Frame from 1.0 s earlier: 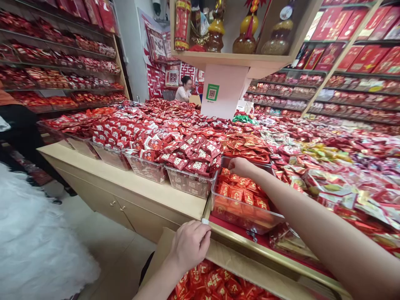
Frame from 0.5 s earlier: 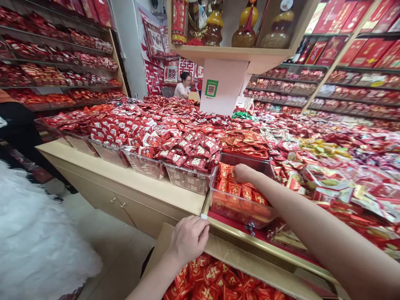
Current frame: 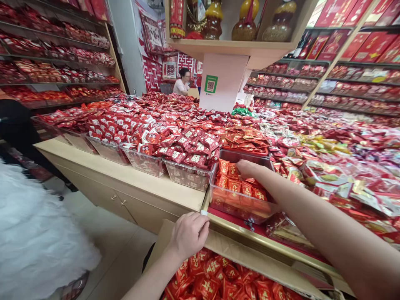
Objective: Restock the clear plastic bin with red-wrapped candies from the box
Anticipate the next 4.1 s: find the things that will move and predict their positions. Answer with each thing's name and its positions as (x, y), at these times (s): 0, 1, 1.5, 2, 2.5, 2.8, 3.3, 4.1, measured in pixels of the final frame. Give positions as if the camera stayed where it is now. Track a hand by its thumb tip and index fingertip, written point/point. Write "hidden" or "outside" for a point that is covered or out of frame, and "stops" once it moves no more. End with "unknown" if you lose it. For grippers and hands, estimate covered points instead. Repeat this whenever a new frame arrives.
red-wrapped candy with gold lettering: hidden hidden hidden (223, 164) (198, 198) (193, 202) (194, 199) (228, 222)
left hand: (206, 223)/(209, 223) (205, 223)/(209, 224) (205, 223)/(209, 223) (204, 222)/(208, 224) (204, 206)/(204, 200) (197, 207)/(197, 201) (199, 207)/(200, 203) (226, 236)/(227, 234)
right hand: (244, 179)/(240, 175) (223, 168)/(223, 168) (228, 168)/(226, 169) (227, 160)/(227, 162) (217, 170)/(216, 172) (229, 172)/(226, 168) (228, 170)/(229, 170) (235, 220)/(233, 228)

